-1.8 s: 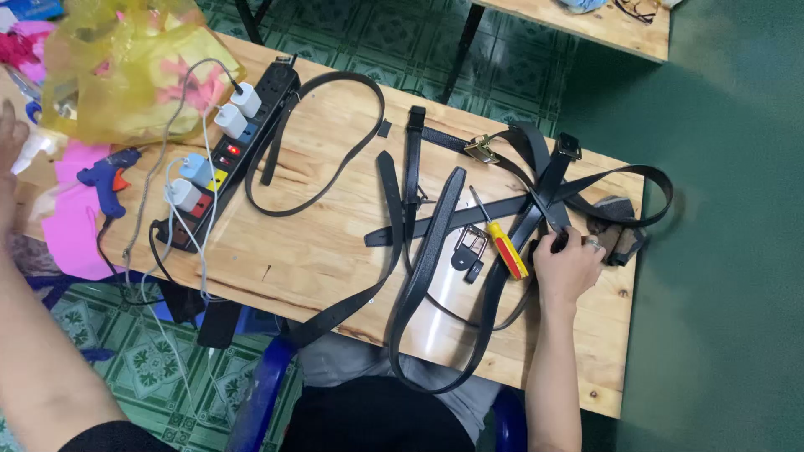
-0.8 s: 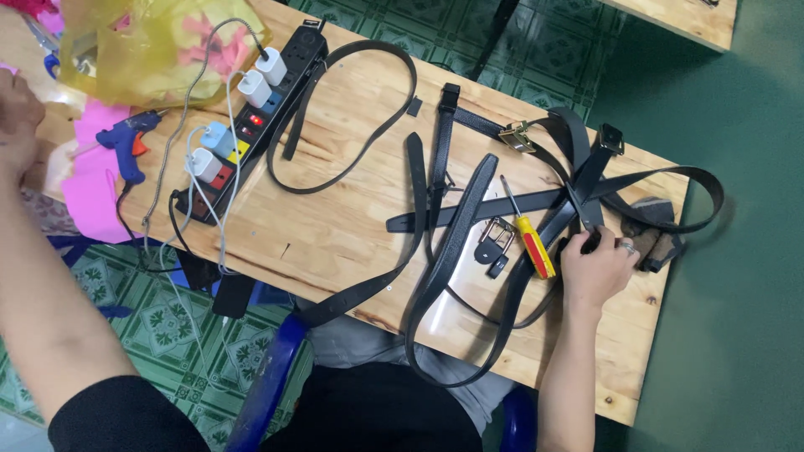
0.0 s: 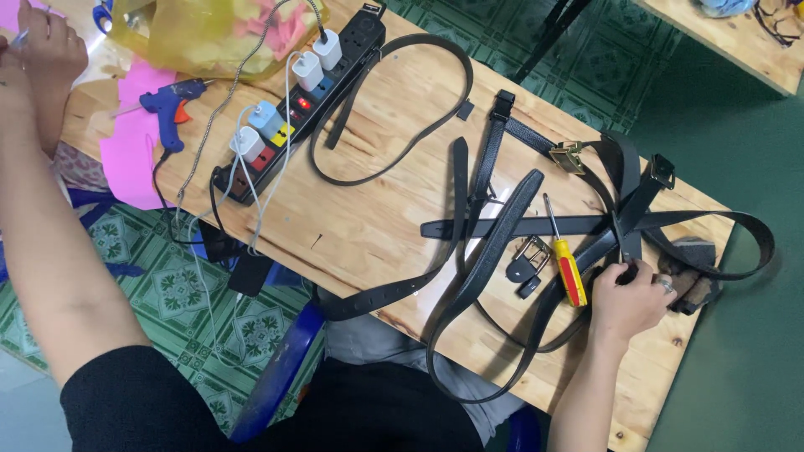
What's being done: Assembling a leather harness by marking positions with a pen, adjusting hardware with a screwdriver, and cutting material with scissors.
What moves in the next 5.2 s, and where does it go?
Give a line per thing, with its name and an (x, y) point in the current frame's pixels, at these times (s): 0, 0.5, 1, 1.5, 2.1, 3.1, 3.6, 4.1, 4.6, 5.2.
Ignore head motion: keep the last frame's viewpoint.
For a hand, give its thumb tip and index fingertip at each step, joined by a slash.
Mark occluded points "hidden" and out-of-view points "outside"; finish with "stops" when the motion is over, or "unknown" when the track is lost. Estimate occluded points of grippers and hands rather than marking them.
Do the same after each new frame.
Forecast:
blue ballpoint pen: (18, 41) (211, 114) (529, 233) (550, 196) (532, 203) (535, 199) (541, 202) stops
left hand: (82, 39)/(76, 36) (85, 66)/(94, 74) (501, 246)/(510, 239) (441, 160)/(443, 155) (439, 160)/(444, 154) (433, 161)/(437, 154) (434, 162)/(435, 156) (432, 163)/(433, 158) (435, 161)/(435, 158) (440, 162)/(440, 161)
right hand: (627, 268)/(638, 261) (619, 261)/(642, 248) (494, 194)/(502, 213) (510, 170)/(530, 185) (490, 185)/(503, 196) (491, 184)/(507, 194) (497, 187)/(515, 196) (499, 187)/(516, 196) (507, 177)/(522, 195) (500, 179)/(511, 190)

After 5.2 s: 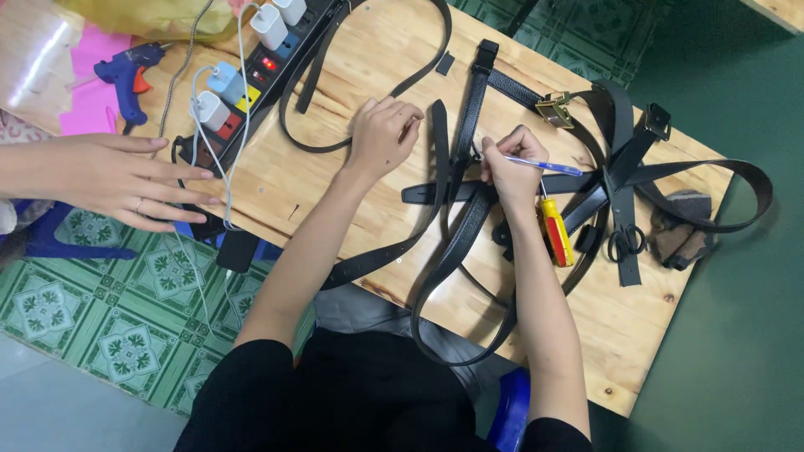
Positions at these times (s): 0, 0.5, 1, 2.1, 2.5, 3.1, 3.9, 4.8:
blue ballpoint pen: (534, 163) (534, 162) (532, 164) (543, 175) (543, 174) (544, 177) (577, 173) (537, 153)
left hand: (420, 123)/(420, 122) (419, 121)/(420, 123) (419, 123)/(421, 120) (422, 123)/(424, 123) (422, 122)/(424, 123) (421, 122)/(423, 123) (430, 120)/(436, 121) (459, 130)/(465, 127)
right hand: (484, 138)/(497, 150) (484, 137)/(496, 149) (489, 137)/(495, 148) (502, 164)/(508, 174) (505, 166)/(510, 175) (506, 164)/(512, 176) (574, 144)/(547, 166) (500, 147)/(510, 152)

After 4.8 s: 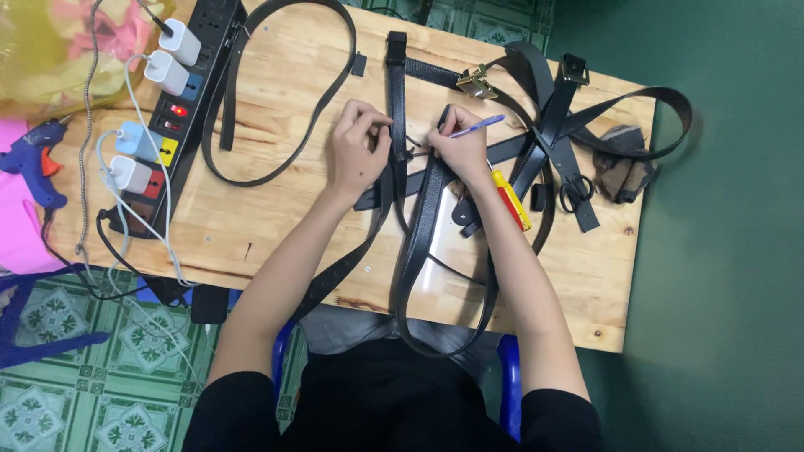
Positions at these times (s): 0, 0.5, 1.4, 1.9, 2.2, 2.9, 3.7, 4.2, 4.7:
blue ballpoint pen: (469, 129) (470, 127) (467, 127) (476, 135) (469, 154) (480, 122) (442, 158) (445, 152) (447, 150)
right hand: (433, 133)/(443, 135) (433, 132)/(443, 135) (432, 129)/(441, 133) (445, 111)/(455, 127) (436, 110)/(445, 138) (430, 95)/(443, 123) (420, 138)/(428, 139) stops

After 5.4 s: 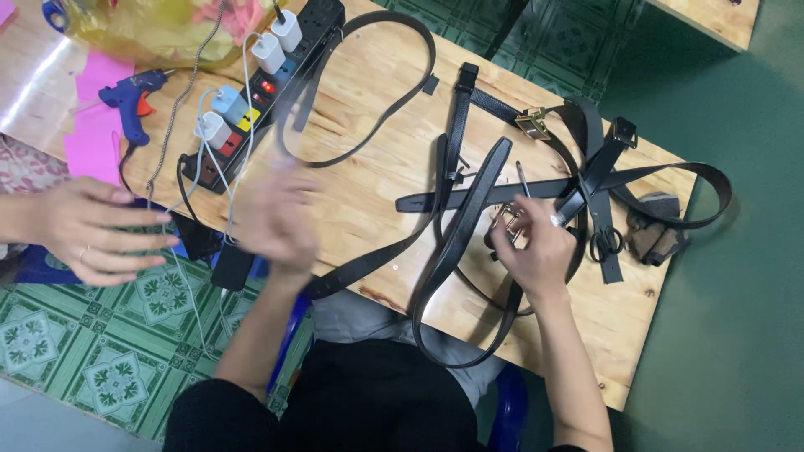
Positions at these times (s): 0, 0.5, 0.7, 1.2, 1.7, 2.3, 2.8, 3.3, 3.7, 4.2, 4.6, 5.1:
blue ballpoint pen: (340, 196) (175, 219) (90, 230) hidden hidden hidden hidden hidden hidden hidden hidden hidden
left hand: (293, 194)/(296, 167) (162, 219)/(120, 218) (147, 232)/(102, 238) (208, 257)/(204, 238) (404, 342)/(398, 344) (398, 314)/(402, 307) (396, 318)/(393, 317) (423, 321)/(409, 317) (400, 339)/(397, 320) (424, 321)/(405, 322) (479, 174)/(486, 162) (470, 163)/(475, 152)
right hand: (505, 218)/(519, 196) (590, 265)/(599, 257) (593, 274)/(598, 268) (592, 271)/(595, 266) (578, 267)/(579, 263) (572, 262)/(573, 257) (571, 253)/(571, 251) (573, 255)/(573, 252) (571, 248)/(569, 245) (557, 215)/(565, 203) (540, 209)/(550, 198) (543, 193)/(550, 187)

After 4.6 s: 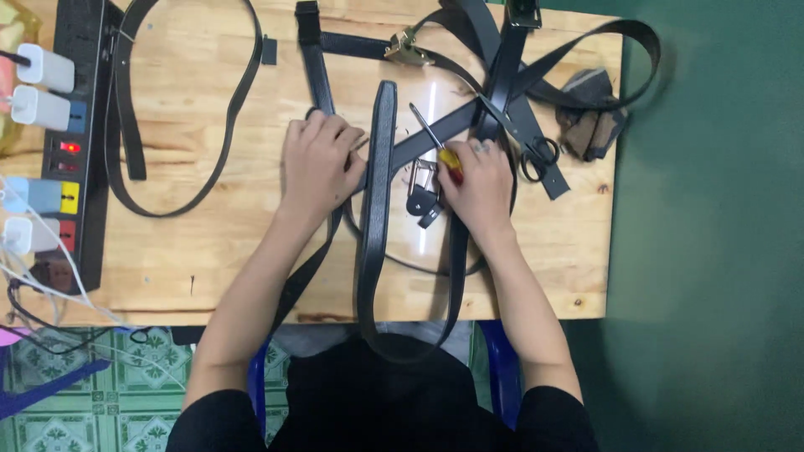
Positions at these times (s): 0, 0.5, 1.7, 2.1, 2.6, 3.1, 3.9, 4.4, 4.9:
small metal punch pin: hidden (357, 132) (357, 141) (378, 162) (407, 190) (411, 197) (409, 178) (401, 174) (393, 171)
left hand: (358, 154)/(359, 138) (344, 145)/(342, 131) (351, 137)/(349, 140) (405, 189)/(404, 185) (404, 194)/(407, 192) (404, 197)/(412, 197) (400, 188)/(411, 174) (384, 167)/(391, 162) (383, 165)/(390, 163)
right hand: (443, 164)/(447, 149) (438, 145)/(442, 137) (435, 157)/(437, 149) (410, 191)/(411, 181) (413, 190)/(416, 178) (415, 194)/(418, 179) (420, 189)/(432, 186) (412, 191)/(411, 183) (397, 210)/(403, 207)

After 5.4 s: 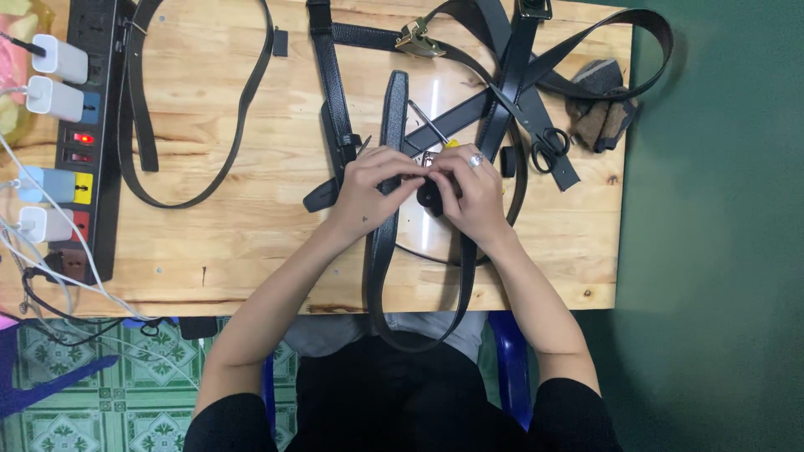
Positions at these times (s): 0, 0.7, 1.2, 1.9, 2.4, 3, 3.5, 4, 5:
small metal punch pin: (425, 173) (424, 173) (425, 172) (425, 170) (428, 175) (423, 181) (418, 177) (417, 170) (396, 148)
left hand: (419, 178)/(430, 172) (420, 181)/(423, 174) (421, 178)/(424, 164) (421, 181)/(427, 167) (421, 179)/(429, 171) (419, 175)/(423, 174) (401, 159)/(406, 162) (406, 161)/(408, 159) (383, 139)/(384, 136)
right hand: (428, 169)/(428, 171) (426, 177)/(426, 171) (429, 177)/(428, 169) (427, 178)/(426, 173) (427, 181)/(430, 177) (425, 189)/(425, 185) (429, 192)/(430, 190) (432, 187)/(428, 165) (429, 183)/(428, 170)

